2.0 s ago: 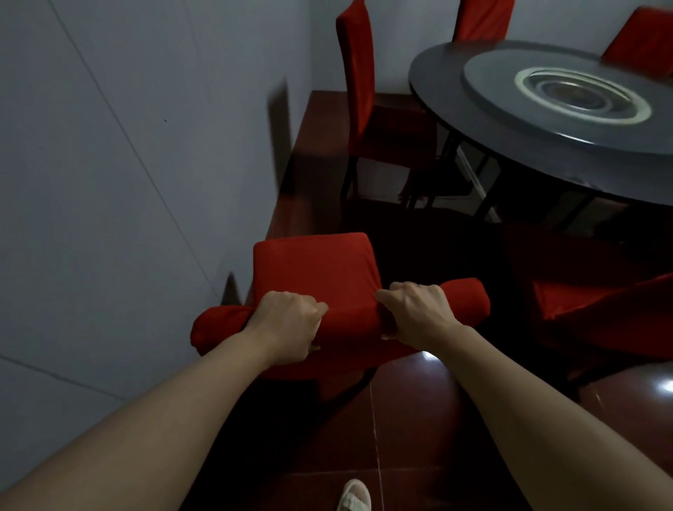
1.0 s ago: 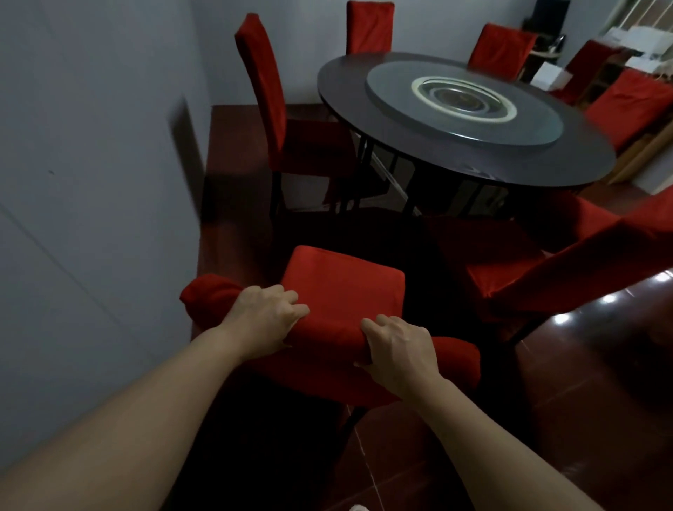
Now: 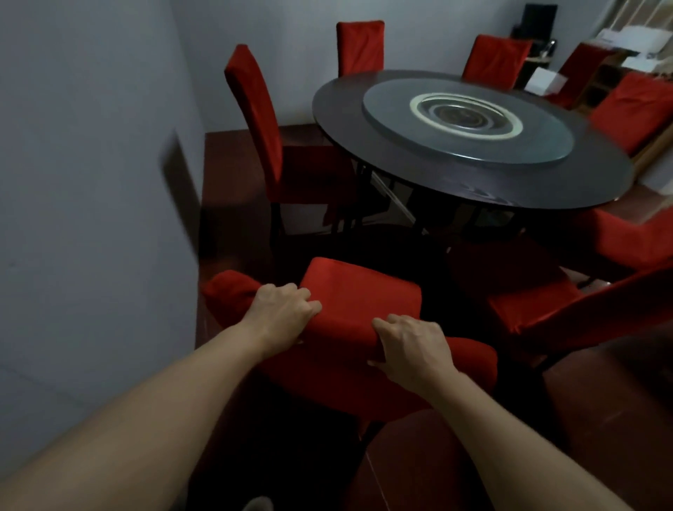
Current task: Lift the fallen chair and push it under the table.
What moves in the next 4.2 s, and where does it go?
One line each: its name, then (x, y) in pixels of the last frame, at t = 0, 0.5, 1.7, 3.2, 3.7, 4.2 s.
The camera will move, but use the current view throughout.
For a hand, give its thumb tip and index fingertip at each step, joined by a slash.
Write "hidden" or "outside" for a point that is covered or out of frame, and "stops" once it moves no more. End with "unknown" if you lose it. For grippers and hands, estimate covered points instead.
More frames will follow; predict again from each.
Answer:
red covered dining chair: (347, 337) (340, 274) (361, 341) (340, 258) (329, 218) (339, 191)
left hand: (308, 329)/(315, 305) (327, 269)/(331, 249) (321, 340)/(333, 316) (308, 241)/(316, 236) (309, 201)/(315, 206) (318, 177)/(324, 182)
right hand: (360, 353)/(372, 326) (373, 286)/(386, 261) (377, 354)/(386, 326) (341, 291)/(363, 269) (333, 253)/(355, 235) (343, 222)/(359, 207)

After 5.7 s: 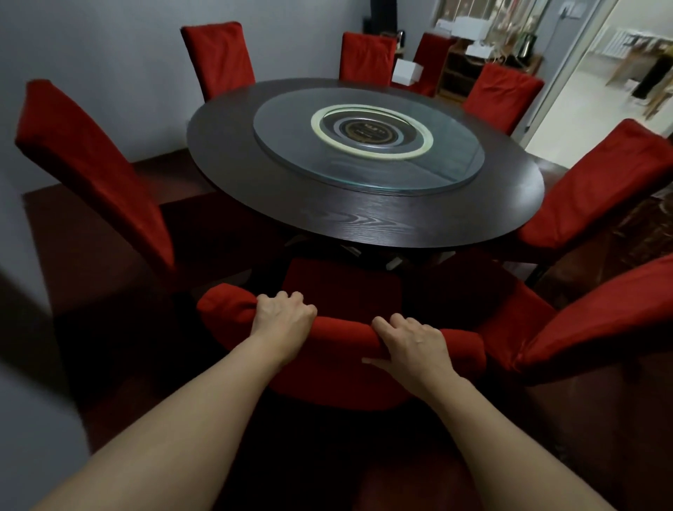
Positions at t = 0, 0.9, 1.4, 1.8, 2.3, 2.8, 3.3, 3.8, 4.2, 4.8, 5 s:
red covered dining chair: (342, 342) (341, 344) (337, 347) (487, 341) stops
red covered dining chair: (573, 327) (573, 327) (573, 327) (573, 327) (573, 327) (573, 327) (573, 327) (573, 327) (573, 327) (575, 304) (580, 304)
left hand: (298, 313)/(307, 306) (296, 321)/(307, 306) (315, 349)/(315, 306) (355, 361)/(346, 298) (464, 390)/(461, 318) outside outside outside outside outside outside
right hand: (358, 353)/(373, 321) (364, 352)/(369, 315) (377, 359)/(376, 313) (403, 376)/(399, 316) (547, 413)/(548, 342) outside outside outside outside outside outside

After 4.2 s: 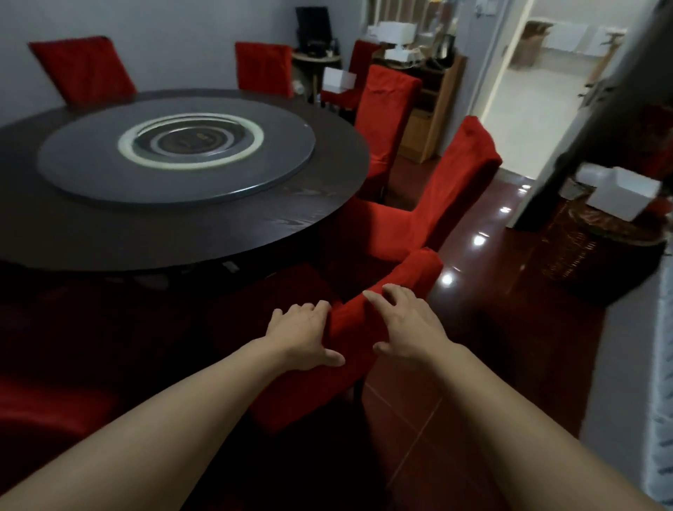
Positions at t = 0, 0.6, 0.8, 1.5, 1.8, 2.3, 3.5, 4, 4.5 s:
red covered dining chair: (342, 342) (326, 335) (325, 336) (321, 341) (326, 341) (322, 346) (319, 323) (321, 321) (327, 325)
left hand: (346, 355)/(330, 306) (333, 343)/(319, 311) (335, 341)/(322, 310) (347, 339)/(330, 311) (351, 363)/(335, 332) (346, 371)/(332, 339) (340, 317)/(325, 294) (342, 307)/(324, 281) (404, 293)/(382, 250)
right hand: (370, 341)/(364, 282) (353, 329)/(353, 288) (354, 329)/(353, 288) (370, 323)/(364, 289) (378, 327)/(372, 292) (377, 334)/(376, 299) (372, 285)/(365, 257) (376, 283)/(367, 252) (436, 284)/(422, 241)

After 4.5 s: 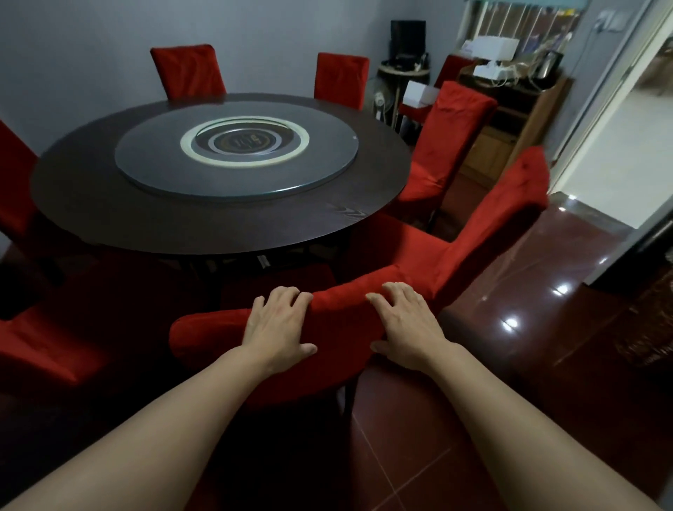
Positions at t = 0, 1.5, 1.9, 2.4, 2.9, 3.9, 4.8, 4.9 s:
red covered dining chair: (473, 237) (473, 237) (473, 237) (464, 227) (456, 229) (447, 236) (438, 238) (437, 238)
left hand: (322, 341)/(314, 287) (561, 202)/(541, 182) (552, 200)/(531, 182) (534, 194)/(521, 185) (536, 185)/(521, 182) (535, 188)/(522, 185) (530, 185)/(517, 183) (528, 185)/(515, 182)
right hand: (368, 340)/(367, 285) (575, 204)/(567, 174) (559, 189)/(545, 161) (539, 188)/(522, 167) (533, 181)/(519, 171) (529, 185)/(519, 172) (526, 178)/(512, 166) (524, 177)/(511, 165)

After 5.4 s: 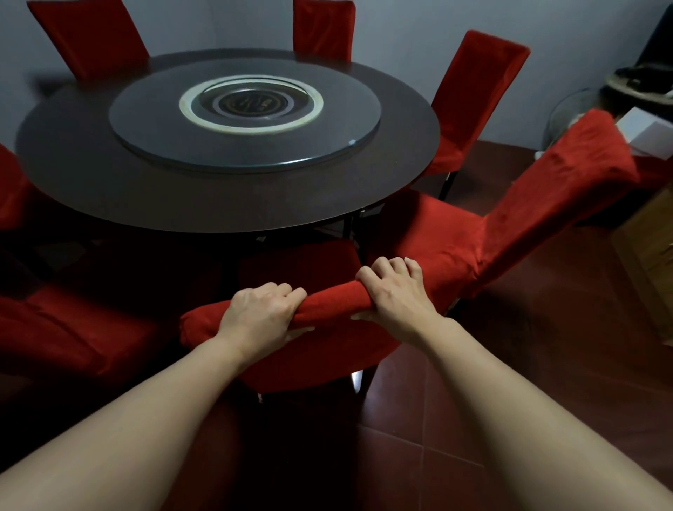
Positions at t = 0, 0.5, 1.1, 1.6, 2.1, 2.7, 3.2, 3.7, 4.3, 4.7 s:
red covered dining chair: (326, 316) (324, 321) (448, 263) stops
red covered dining chair: (520, 211) (520, 211) (520, 211) (520, 211) (520, 211) (520, 211) (520, 211) (498, 206) (483, 215) (473, 209)
left hand: (311, 328)/(295, 304) (313, 329)/(295, 298) (378, 370)/(359, 301) (509, 316)/(494, 253) (603, 215)/(586, 183) outside/(654, 150) (632, 153)/(604, 137) (619, 165)/(597, 143) (608, 166)/(591, 150) (604, 167)/(584, 151)
right hand: (346, 310)/(355, 273) (350, 323)/(352, 273) (438, 372)/(436, 290) (555, 317)/(557, 246) (642, 229)/(648, 177) outside (623, 157)/(610, 123) (614, 159)/(596, 136) (601, 163)/(590, 141) (592, 153)/(581, 130)

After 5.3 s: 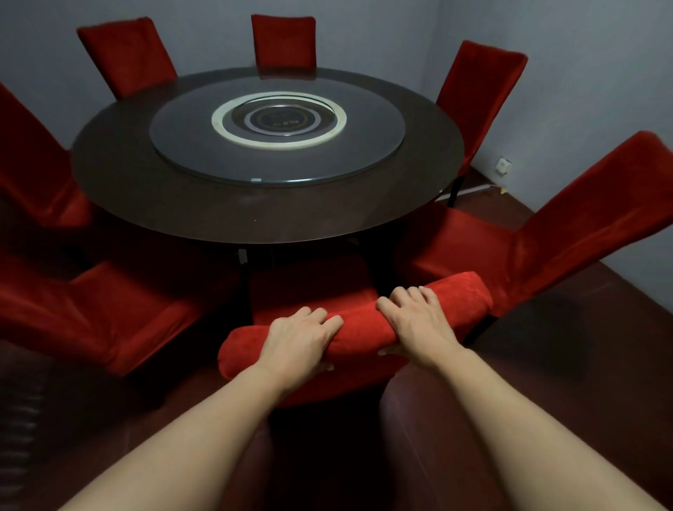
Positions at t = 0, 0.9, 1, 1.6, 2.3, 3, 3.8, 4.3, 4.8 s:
left hand: (335, 361)/(336, 319) (330, 372)/(331, 318) (331, 371)/(330, 317) (390, 387)/(371, 314) (589, 280)/(563, 228) outside outside/(657, 170) (668, 191)/(655, 177) (649, 182)/(638, 169)
right hand: (377, 358)/(379, 307) (378, 354)/(380, 298) (379, 355)/(380, 299) (440, 386)/(439, 308) (615, 291)/(624, 230) outside outside/(663, 151) (664, 175)/(648, 159) (642, 165)/(628, 154)

